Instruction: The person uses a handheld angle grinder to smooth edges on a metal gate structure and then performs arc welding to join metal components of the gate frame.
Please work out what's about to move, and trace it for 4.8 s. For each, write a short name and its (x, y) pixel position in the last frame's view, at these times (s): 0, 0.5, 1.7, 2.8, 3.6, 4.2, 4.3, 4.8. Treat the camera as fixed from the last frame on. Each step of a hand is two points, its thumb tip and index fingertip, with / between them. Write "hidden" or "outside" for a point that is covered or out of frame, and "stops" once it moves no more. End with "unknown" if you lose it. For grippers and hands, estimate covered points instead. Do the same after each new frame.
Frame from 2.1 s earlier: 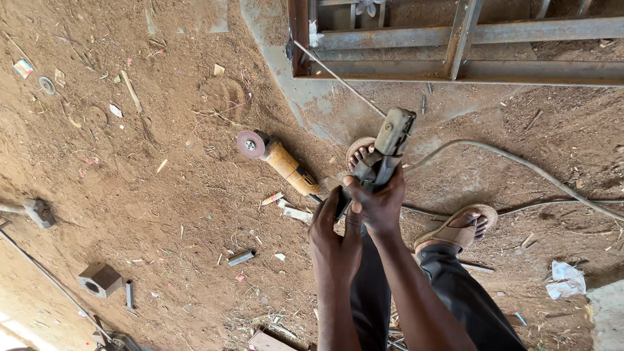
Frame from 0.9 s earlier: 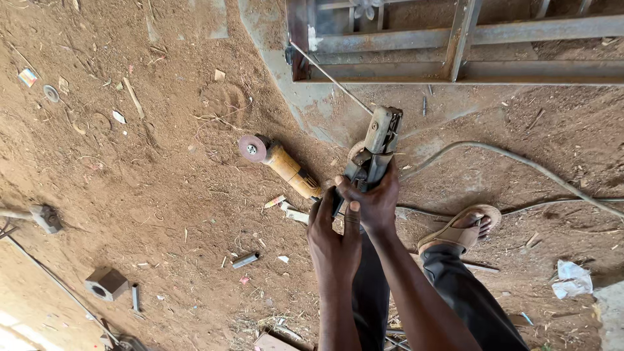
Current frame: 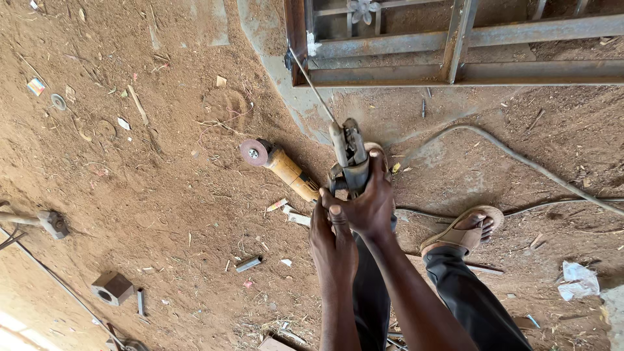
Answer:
welding electrode holder with rod: (351, 164) (375, 158) (369, 156) stops
left hand: (335, 203)/(321, 190) (351, 202)/(334, 184) (353, 200)/(330, 184) stops
right hand: (327, 185)/(358, 161) (341, 181)/(370, 154) (336, 183)/(366, 157) stops

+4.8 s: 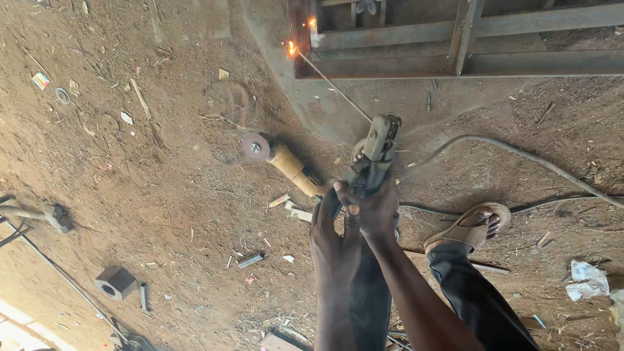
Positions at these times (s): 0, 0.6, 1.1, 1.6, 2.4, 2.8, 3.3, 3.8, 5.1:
welding electrode holder with rod: (373, 159) (372, 159) (372, 158) (370, 160) (385, 98) outside outside outside outside
left hand: (356, 204)/(332, 185) (356, 204)/(333, 186) (355, 204)/(330, 188) (353, 204)/(332, 188) (325, 195)/(307, 157) (332, 309)/(296, 228) (345, 299)/(313, 225) (339, 297)/(308, 223) (394, 27)/outside
right hand: (338, 186)/(369, 159) (337, 188)/(359, 165) (338, 185)/(362, 156) (338, 186)/(363, 159) (343, 119)/(376, 96) outside outside outside outside

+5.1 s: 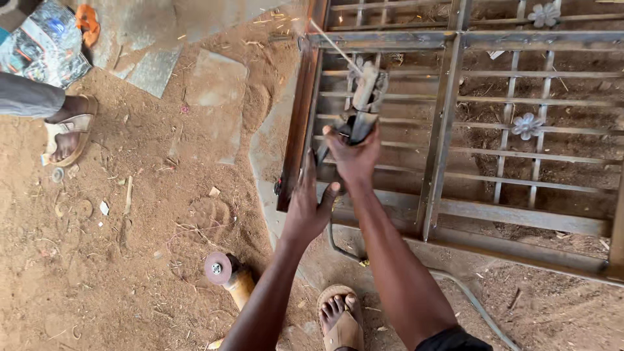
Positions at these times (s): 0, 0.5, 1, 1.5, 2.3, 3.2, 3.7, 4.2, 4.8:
welding electrode holder with rod: (360, 111) (346, 116) (357, 125) (344, 122) (361, 132) (332, 126) (357, 131) (362, 135) (347, 127)
left hand: (338, 185)/(306, 150) (330, 183)/(300, 150) (334, 186)/(307, 150) (333, 192)/(302, 157) (338, 197)/(313, 156) (325, 198)/(296, 165) (337, 203)/(303, 164) (327, 200)/(301, 167) (328, 199)/(296, 166)
right hand: (329, 128)/(350, 113) (316, 135)/(337, 122) (332, 130)/(349, 126) (319, 136)/(340, 122) (340, 130)/(351, 130) (302, 147)/(330, 129) (334, 134)/(351, 134) (345, 129)/(350, 132) (319, 141)/(336, 130)

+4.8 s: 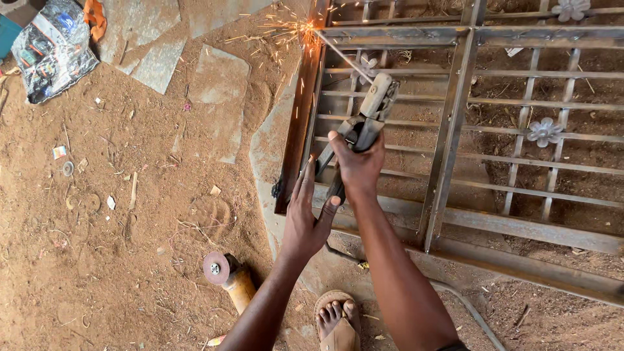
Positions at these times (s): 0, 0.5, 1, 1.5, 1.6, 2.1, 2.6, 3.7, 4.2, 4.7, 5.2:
welding electrode holder with rod: (366, 122) (365, 121) (378, 138) (371, 121) (370, 121) (370, 121) (372, 123) (369, 122) stops
left hand: (340, 198)/(309, 161) (338, 198)/(307, 164) (348, 207)/(322, 163) (345, 202)/(312, 160) stops
right hand: (334, 135)/(353, 125) (329, 137)/(351, 125) (374, 127)/(366, 138) (337, 135)/(359, 125) (337, 132)/(359, 120) (337, 133)/(357, 121) (337, 134)/(358, 124) (337, 135)/(357, 125) stops

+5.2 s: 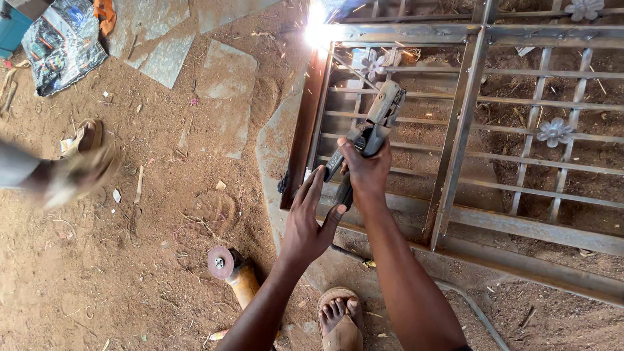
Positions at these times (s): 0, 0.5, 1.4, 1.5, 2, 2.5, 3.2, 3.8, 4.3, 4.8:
welding electrode holder with rod: (373, 127) (373, 123) (372, 124) (372, 125) (371, 127) (371, 129) (376, 131) (413, 38) hidden outside
left hand: (346, 206)/(319, 167) (345, 205)/(319, 166) (343, 205)/(318, 166) (343, 205)/(317, 167) (343, 209)/(316, 169) (340, 208)/(314, 169) (341, 195)/(318, 157) (335, 99)/(330, 69) unknown
right hand: (342, 140)/(361, 130) (342, 139)/(360, 129) (340, 140)/(359, 128) (340, 140)/(358, 129) (341, 142)/(360, 129) (338, 141)/(358, 130) (343, 143)/(362, 132) (350, 88)/(391, 65) outside outside

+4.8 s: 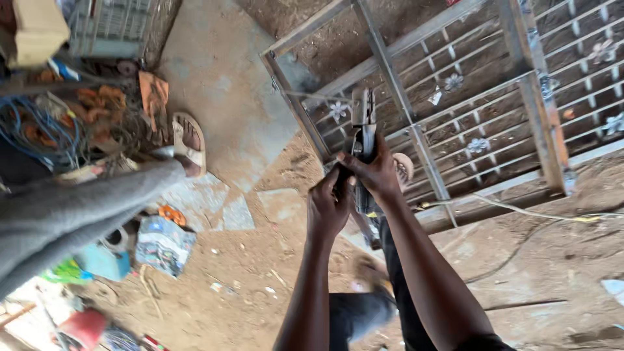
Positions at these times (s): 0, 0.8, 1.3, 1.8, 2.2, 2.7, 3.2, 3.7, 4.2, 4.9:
welding electrode holder with rod: (364, 139) (344, 117) (341, 112) (340, 109) stops
left hand: (353, 178)/(347, 169) (332, 146)/(329, 140) (333, 142)/(330, 139) (332, 138)/(327, 129) (331, 137)/(326, 130) (331, 136)/(328, 132) stops
right hand: (340, 159)/(359, 138) (326, 130)/(345, 116) (324, 127)/(343, 113) (323, 125)/(339, 107) (322, 124)/(340, 109) (322, 126)/(339, 110) (322, 127)/(339, 110) (322, 126)/(339, 108) (322, 126)/(338, 110) (322, 127)/(336, 112)

